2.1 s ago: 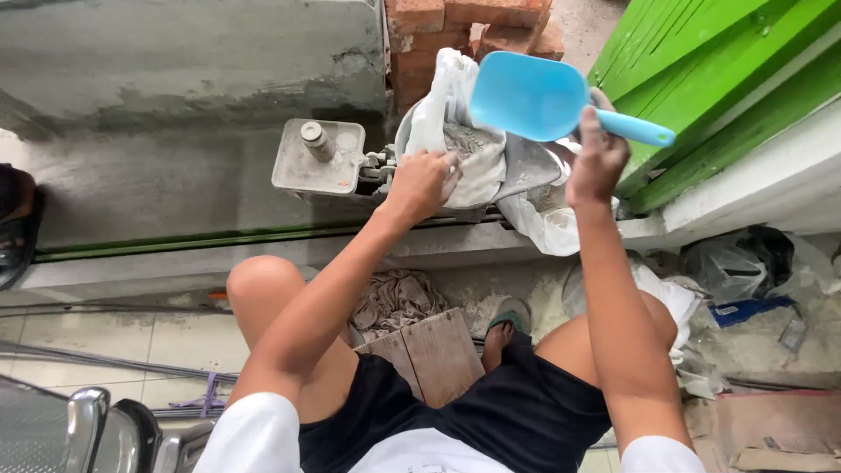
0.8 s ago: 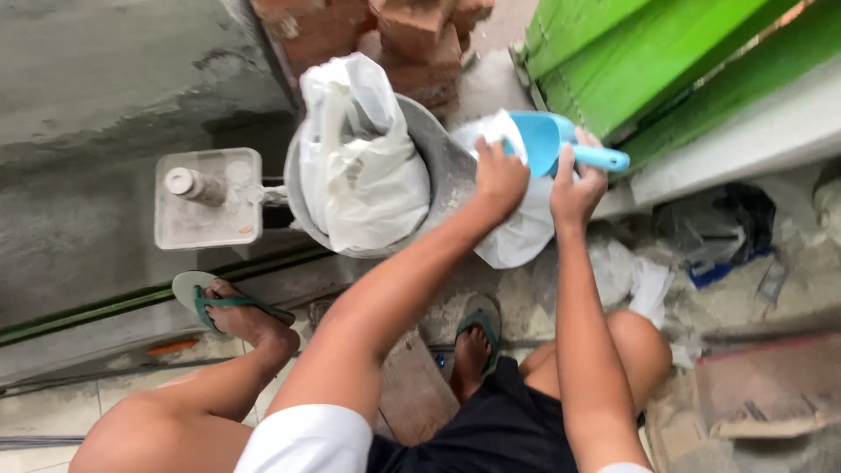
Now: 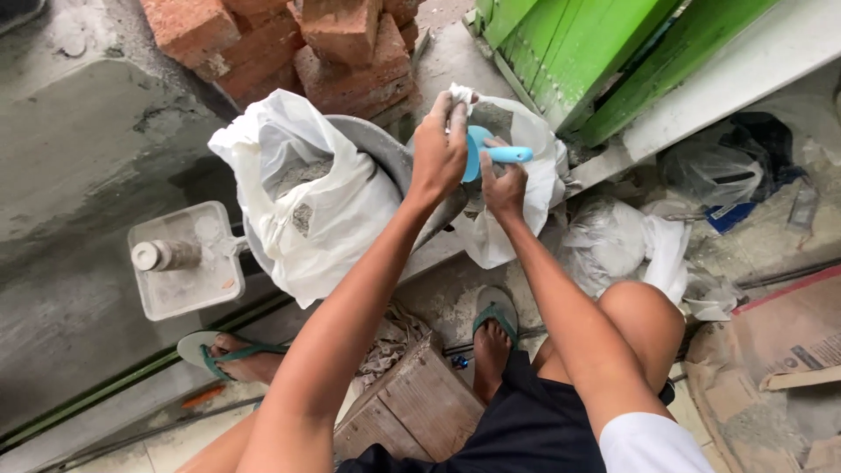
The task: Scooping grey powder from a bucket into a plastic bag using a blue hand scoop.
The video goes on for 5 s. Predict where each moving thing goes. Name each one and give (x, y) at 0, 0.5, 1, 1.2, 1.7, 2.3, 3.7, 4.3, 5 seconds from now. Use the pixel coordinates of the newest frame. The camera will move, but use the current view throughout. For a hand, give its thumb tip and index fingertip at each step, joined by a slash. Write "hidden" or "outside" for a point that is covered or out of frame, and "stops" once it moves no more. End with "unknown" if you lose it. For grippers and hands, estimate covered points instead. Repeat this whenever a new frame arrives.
blue plastic hand scoop: (484, 154) (517, 122) (499, 128) (477, 154) (501, 148) (498, 148) (654, 114) (405, 151) (410, 167)
white plastic bag with long handles: (315, 200) (315, 200) (315, 200) (315, 200) (315, 200) (315, 200) (315, 200) (315, 200) (295, 216)
crumpled white plastic bag of grey powder: (513, 177) (495, 191) (496, 192) (502, 183) (495, 196) (489, 192) (426, 281) stops
left hand: (462, 104)/(475, 105) (458, 106)/(475, 100) (464, 107)/(475, 107) (462, 109)/(473, 116) (463, 112)/(473, 115) (461, 113)/(469, 115) (383, 259)/(346, 193) (297, 269)/(254, 214) (366, 315)/(359, 286)
right hand: (483, 152)/(484, 140) (515, 145)/(543, 120) (494, 147)/(495, 133) (470, 165)/(456, 147) (526, 131)/(524, 149) (522, 138)/(522, 151) (761, 129)/(734, 116) (485, 144)/(470, 126) (485, 144)/(473, 131)

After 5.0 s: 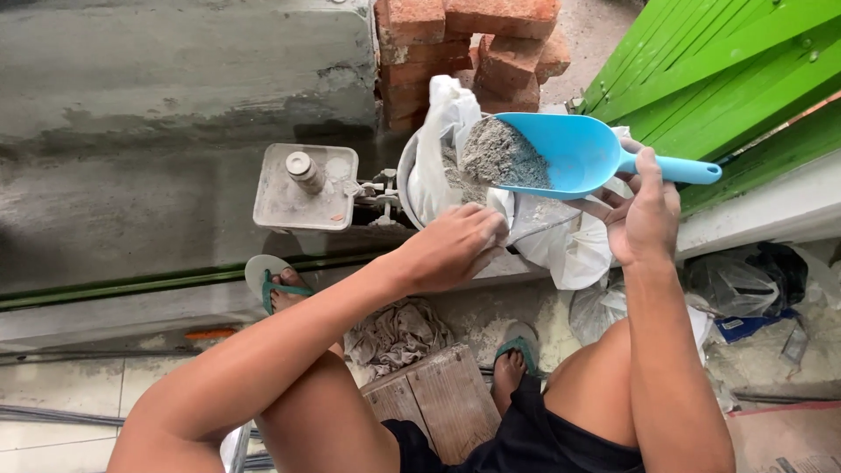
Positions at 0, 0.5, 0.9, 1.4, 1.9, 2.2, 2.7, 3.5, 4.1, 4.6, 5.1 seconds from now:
blue plastic hand scoop: (568, 156) (579, 133) (563, 152) (521, 166) (484, 171) (493, 168) (486, 174) (704, 146) (684, 213) (593, 190) (597, 184)
white plastic bag with long handles: (457, 164) (465, 160) (472, 182) (465, 185) (454, 190) (459, 194) (461, 187) (461, 173) stops
crumpled white plastic bag of grey powder: (576, 234) (576, 234) (576, 234) (576, 234) (576, 234) (576, 234) (576, 234) (576, 234) (579, 214) (579, 212) (587, 205)
left hand: (495, 253)/(499, 228) (531, 222)/(530, 202) (457, 157)/(447, 149) (425, 139)/(428, 152) (473, 88)/(469, 64) (452, 110)/(455, 58) (433, 100)/(446, 49) (579, 269)/(592, 267) (558, 264)/(551, 277) (558, 253)/(541, 247) (563, 272)/(543, 259)
right hand: (648, 150)/(626, 146) (661, 144)/(636, 136) (641, 145)/(619, 139) (565, 149)/(559, 133) (485, 185)/(480, 147) (501, 202)/(494, 165) (500, 212)/(486, 184) (776, 190)/(776, 168) (737, 229)/(740, 214) (584, 197)/(585, 183) (564, 193)/(570, 185)

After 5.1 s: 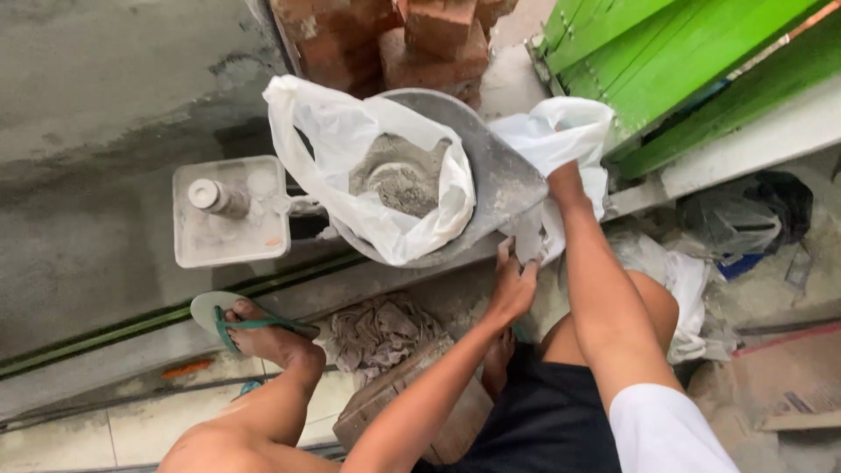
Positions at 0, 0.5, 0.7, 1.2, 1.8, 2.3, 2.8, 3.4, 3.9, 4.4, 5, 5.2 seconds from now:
blue plastic hand scoop: (564, 140) (567, 133) (568, 145) (572, 171) (575, 183) (586, 177) (655, 218) (640, 172) (495, 82) (449, 123) (414, 157) (407, 140)
crumpled white plastic bag of grey powder: (555, 168) (550, 171) (550, 172) (545, 169) (550, 170) (552, 185) (548, 199) (539, 212) stops
left hand: (535, 254)/(514, 238) (524, 249)/(505, 237) (527, 256)/(515, 245) (530, 262)/(512, 247) (535, 261)/(516, 248) (520, 250)/(514, 251) (534, 262)/(518, 257) (504, 229)/(524, 238) (442, 262)/(432, 196) (452, 247)/(491, 229) (366, 109)/(295, 24) (342, 111)/(340, 136)
right hand: (529, 154)/(535, 142) (551, 142)/(572, 133) (526, 153)/(544, 145) (542, 172)/(547, 172) (562, 171)/(562, 185) (634, 179)/(617, 190) (738, 221)/(711, 228) (761, 157)/(717, 178) (606, 44)/(574, 68) (486, 78)/(483, 104) (412, 164)/(405, 121) (419, 166)/(412, 119)

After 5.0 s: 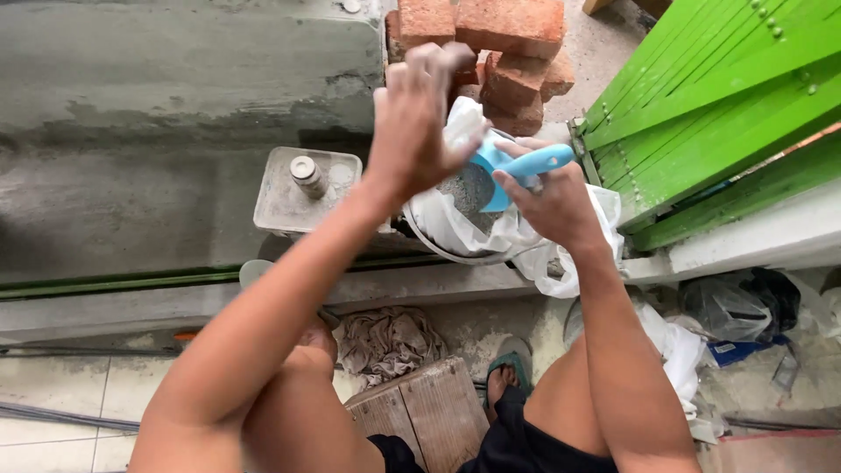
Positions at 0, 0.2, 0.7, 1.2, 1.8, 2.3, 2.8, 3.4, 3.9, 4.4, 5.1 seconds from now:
blue plastic hand scoop: (499, 171) (505, 153) (497, 186) (480, 173) (479, 174) (559, 136) (701, 233) (649, 226) (610, 254) (582, 236) (576, 250)
crumpled white plastic bag of grey powder: (572, 250) (572, 250) (572, 250) (572, 250) (572, 250) (572, 250) (572, 250) (577, 245) (589, 228) (587, 239) (586, 232)
left hand: (484, 124)/(465, 57) (458, 125)/(447, 144) (476, 85)/(468, 121) (482, 82)/(474, 127) (482, 65)/(472, 112) (492, 81)/(466, 85) (580, 357)/(566, 316) (555, 271)/(534, 274) (558, 263)/(560, 279) (555, 282)/(553, 299) (566, 279)/(563, 294)
right hand: (497, 175)/(499, 144) (509, 173)/(512, 139) (507, 211)/(490, 186) (485, 195)/(472, 161) (484, 202)/(466, 183) (626, 138)/(619, 120) (776, 257)/(760, 253) (703, 239)/(698, 225) (622, 263)/(628, 244) (570, 239)/(572, 231) (592, 244)/(592, 248)

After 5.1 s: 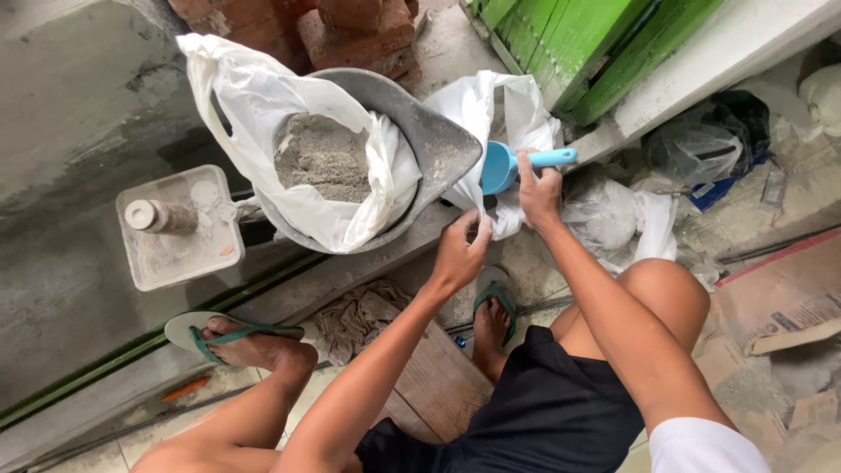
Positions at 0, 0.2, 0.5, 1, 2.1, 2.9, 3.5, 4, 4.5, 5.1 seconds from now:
blue plastic hand scoop: (505, 166) (505, 158) (498, 162) (523, 156) (594, 72) (354, 128) (319, 152) (310, 163) (316, 164) (405, 82)
white plastic bag with long handles: (319, 155) (319, 155) (319, 155) (319, 155) (319, 155) (318, 159) (305, 163) (287, 174) (294, 176) (304, 166)
crumpled white plastic bag of grey powder: (499, 147) (496, 147) (495, 144) (493, 148) (496, 177) stops
left hand: (489, 215)/(492, 232) (487, 213)/(490, 231) (485, 214)/(487, 232) (472, 204)/(482, 217) (474, 267)/(475, 240) (415, 238)/(423, 222) (399, 247)/(396, 234) (390, 244)/(397, 227) (384, 242)/(388, 238) (391, 218)/(378, 178)
right hand: (518, 154)/(522, 155) (525, 147)/(529, 149) (506, 147)/(501, 154) (564, 138)/(554, 148) (748, 51)/(702, 65) (398, 96)/(404, 89) (336, 164)/(321, 131) (345, 178)/(332, 157) (349, 178)/(334, 145) (506, 98)/(531, 11)

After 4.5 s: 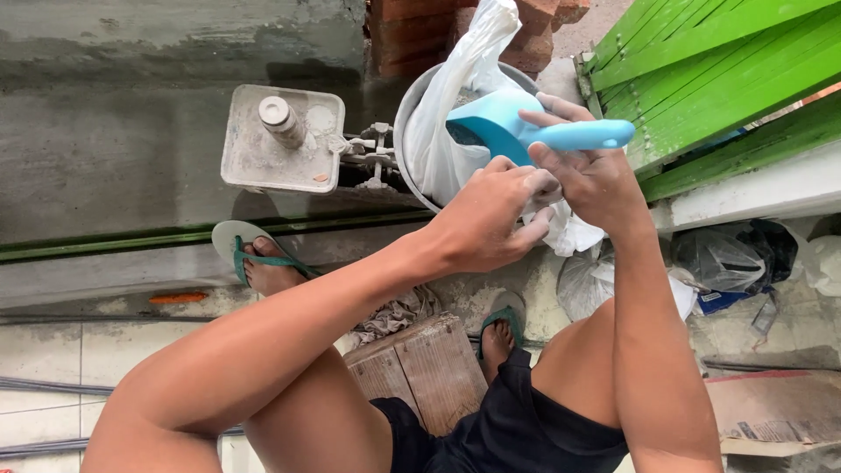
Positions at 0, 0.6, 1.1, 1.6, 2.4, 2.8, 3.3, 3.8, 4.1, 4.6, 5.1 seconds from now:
blue plastic hand scoop: (506, 126) (630, 90) (718, 204) (695, 199) (732, 212) (735, 211) (706, 205) (608, 187) (586, 191) (692, 161) (674, 167)
white plastic bag with long handles: (453, 131) (470, 126) (485, 125) stops
crumpled white plastic bag of grey powder: (572, 221) (572, 221) (572, 221) (555, 186) (557, 187) (545, 186) (578, 177) (590, 171) (577, 177) stops
left hand: (548, 213)/(544, 212) (578, 193)/(573, 157) (578, 308)/(594, 282) (534, 193)/(538, 179) (547, 202)/(538, 192) (516, 201)/(510, 195) (588, 109)/(585, 130) (611, 87)/(605, 107) (650, 277)/(613, 270) (573, 236)/(570, 207) (570, 247)/(583, 239)
right hand: (536, 149)/(526, 118) (740, 132)/(759, 79) (794, 234)/(775, 247) (748, 210)/(735, 202) (791, 230)/(771, 220) (797, 234)/(777, 225) (758, 221)/(739, 210) (624, 194)/(625, 186) (605, 185)/(608, 183) (703, 177)/(709, 170) (704, 178)/(705, 175)

